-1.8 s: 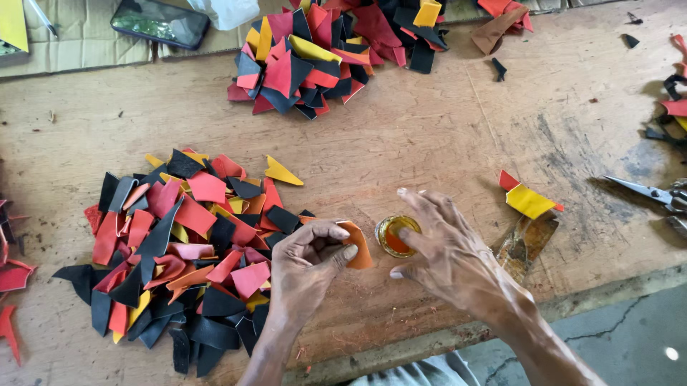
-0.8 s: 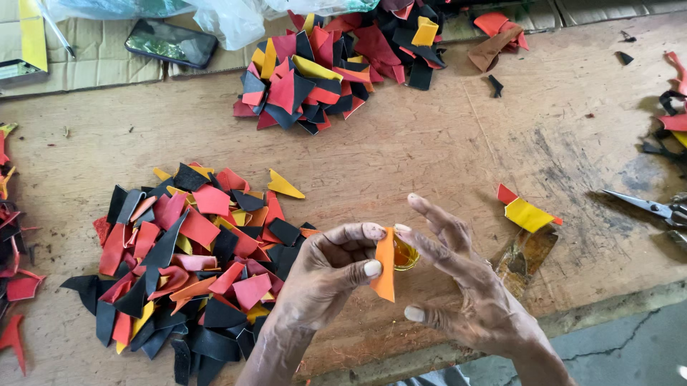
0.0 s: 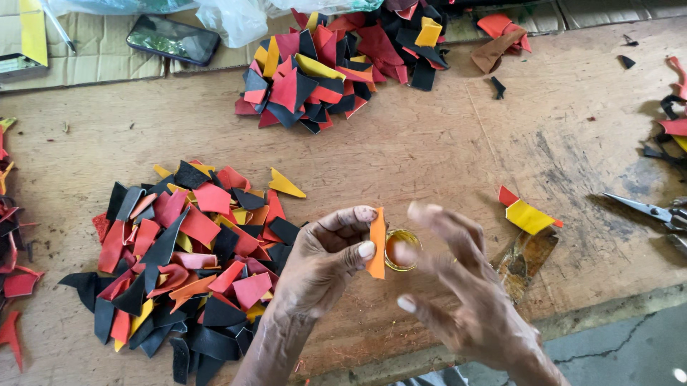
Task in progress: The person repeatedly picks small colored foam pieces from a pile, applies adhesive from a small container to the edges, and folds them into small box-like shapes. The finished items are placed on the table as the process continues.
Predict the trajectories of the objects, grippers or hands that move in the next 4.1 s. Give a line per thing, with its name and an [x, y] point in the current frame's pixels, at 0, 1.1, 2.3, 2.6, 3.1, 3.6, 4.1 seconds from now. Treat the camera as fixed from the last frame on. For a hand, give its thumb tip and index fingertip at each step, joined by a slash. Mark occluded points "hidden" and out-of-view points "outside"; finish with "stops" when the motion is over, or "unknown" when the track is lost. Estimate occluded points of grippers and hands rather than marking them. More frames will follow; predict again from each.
orange four-sided foam piece: [377, 244] [385, 236] [358, 229] [364, 232] [369, 233] [387, 240] [380, 226]
left hand: [366, 246]/[369, 217] [375, 241]/[355, 222] [349, 251]/[359, 215] [358, 256]/[359, 216] [360, 254]/[362, 216] [374, 259]/[381, 219] [368, 245]/[374, 205]
right hand: [400, 302]/[399, 246] [394, 299]/[426, 187] [415, 284]/[396, 243] [404, 280]/[393, 246] [420, 293]/[414, 262] [400, 308]/[406, 210] [398, 309]/[391, 247]

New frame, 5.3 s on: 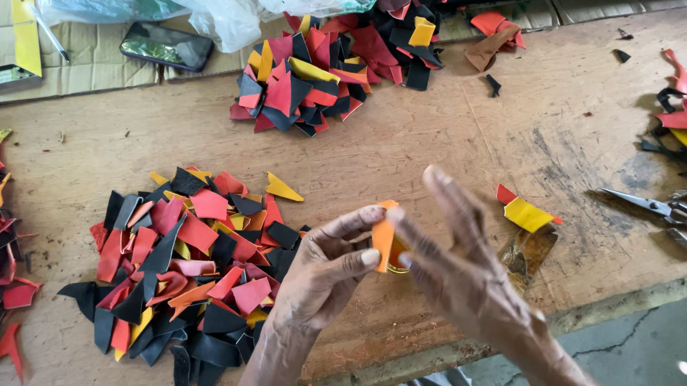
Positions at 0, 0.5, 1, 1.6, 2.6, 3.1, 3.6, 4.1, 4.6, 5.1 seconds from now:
orange four-sided foam piece: [383, 236] [413, 260] [449, 209] [479, 154] [485, 152] [484, 152] [480, 157] stops
narrow red-orange foam piece: [324, 238] [324, 238] [324, 238] [324, 238] [324, 238] [324, 238] [324, 238] [324, 238] [341, 217] [350, 213]
left hand: [372, 258]/[377, 214] [398, 284]/[410, 243] [455, 221]/[450, 205] [476, 152]/[472, 147] [460, 143]/[481, 141] [462, 147]/[480, 145] [446, 130]/[459, 103] [342, 207]/[351, 197] [327, 226]/[334, 214] [346, 236]/[353, 218]
right hand: [405, 262]/[400, 219] [440, 264]/[474, 203] [470, 226]/[493, 167] [488, 159]/[517, 132] [501, 173]/[510, 128] [498, 172]/[512, 129] [500, 173]/[517, 133] [455, 270]/[446, 212] [422, 281]/[411, 242] [424, 278]/[418, 252]

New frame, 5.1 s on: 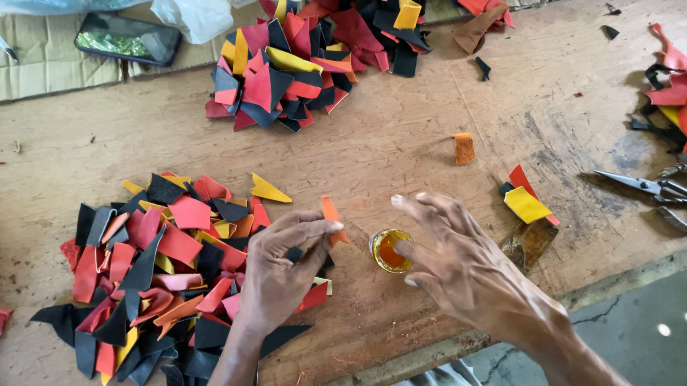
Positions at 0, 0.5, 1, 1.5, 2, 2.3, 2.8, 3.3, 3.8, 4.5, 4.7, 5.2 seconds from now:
narrow red-orange foam piece: [333, 219] [357, 231] [301, 215] [172, 159] stops
yellow triangular foam piece: [267, 190] [267, 190] [267, 190] [275, 191] [143, 168] [136, 171] stops
black triangular foam piece: hidden hidden hidden hidden hidden [299, 245] [334, 222] [374, 228] [380, 229] [376, 217] [370, 209] [386, 244]
left hand: [329, 244]/[336, 224] [349, 245]/[346, 217] [294, 219]/[295, 207] [266, 192]/[255, 161] [226, 195]/[214, 188] [314, 252]/[309, 243] [331, 230]/[329, 219] [358, 236]/[360, 216] [365, 238]/[369, 216] [363, 226]/[365, 204] [357, 222]/[358, 199] [370, 249]/[372, 221]
right hand: [412, 281]/[405, 254] [431, 279]/[437, 225] [418, 277]/[416, 226] [407, 280]/[400, 233] [409, 279]/[401, 233] [407, 278]/[400, 232] [408, 283]/[402, 230] [402, 295]/[399, 211] [400, 292]/[397, 207] [386, 293]/[384, 220] [393, 311]/[372, 274] [409, 232]/[402, 176]

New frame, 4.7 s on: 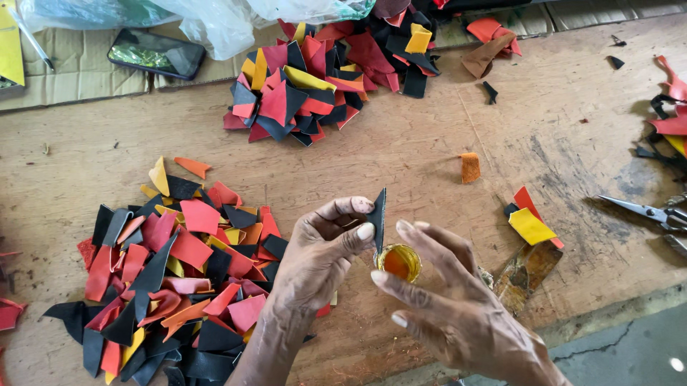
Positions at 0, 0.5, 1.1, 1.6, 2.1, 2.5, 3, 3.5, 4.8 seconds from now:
black triangular foam piece: [378, 219] [392, 252] [361, 237] [369, 236] [383, 246] [382, 238] [402, 242] [443, 159] [480, 165]
left hand: [365, 231]/[367, 209] [377, 256]/[380, 229] [357, 245]/[357, 227] [362, 240]/[360, 212] [375, 243]/[372, 218] [373, 238]/[371, 215] [395, 248]/[396, 224] [449, 157]/[460, 145] [463, 171]/[482, 164]
right hand: [397, 319]/[379, 279] [415, 243]/[409, 188] [430, 293]/[406, 266] [424, 278]/[419, 232] [404, 301]/[399, 223] [394, 290]/[396, 220] [432, 225]/[436, 170] [499, 188]/[504, 136] [486, 180]/[523, 135]

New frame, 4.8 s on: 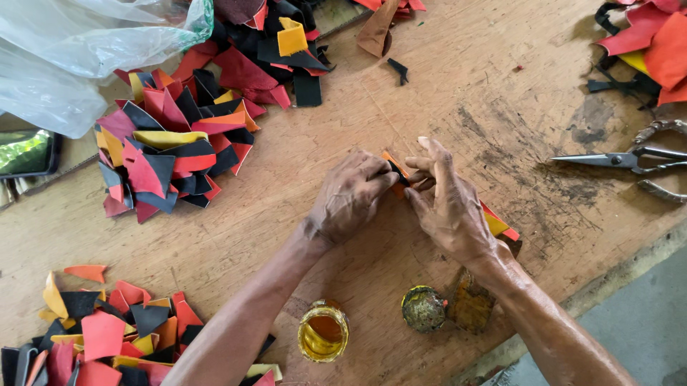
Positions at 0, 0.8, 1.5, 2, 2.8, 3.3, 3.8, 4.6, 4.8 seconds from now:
black triangular foam piece: [398, 174] [395, 172] [383, 165] stops
black four-sided foam piece: [255, 352] [255, 352] [255, 352] [253, 349] [249, 344] [268, 349] [267, 361] [264, 367] [254, 364]
left hand: [378, 188]/[396, 176] [368, 185]/[385, 170] [363, 184]/[353, 178] [282, 288]/[256, 311] [250, 350]/[233, 348] [267, 360]/[262, 338] outside/[255, 344] outside/[252, 346] outside/[240, 346]
right hand: [407, 192]/[426, 136] [415, 192]/[413, 147] [430, 215]/[441, 166] [406, 273]/[406, 227] outside/[310, 334] [345, 362]/[325, 331] outside/[299, 357] outside/[258, 368] outside/[257, 368]

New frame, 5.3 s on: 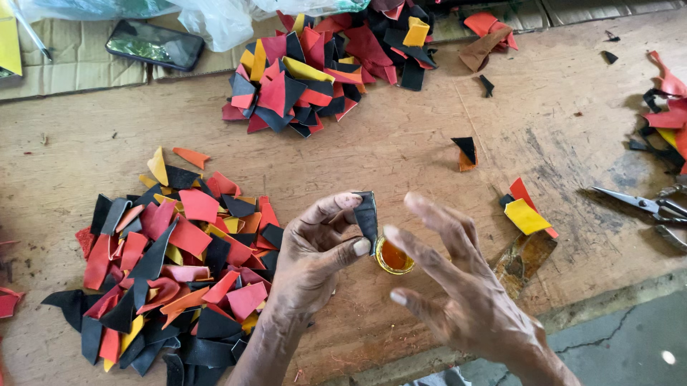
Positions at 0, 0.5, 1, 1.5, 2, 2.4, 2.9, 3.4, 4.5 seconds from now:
black four-sided foam piece: [366, 220] [369, 220] [378, 242] [367, 221] [375, 225] [387, 237] [389, 245] [340, 223] [368, 242]
left hand: [362, 250]/[352, 204] [362, 251]/[358, 205] [366, 266]/[369, 218] [360, 243]/[356, 207] [374, 236]/[351, 205] [385, 256]/[386, 231] [369, 259]/[386, 234] [330, 228]/[330, 211] [364, 267]/[368, 257]
right hand: [391, 296]/[388, 231] [399, 280]/[381, 257] [413, 252]/[389, 234] [396, 286]/[382, 267] [396, 243]/[430, 193] [412, 225]/[426, 187] [407, 229]/[425, 182] [430, 244]/[439, 190] [382, 273]/[410, 215]

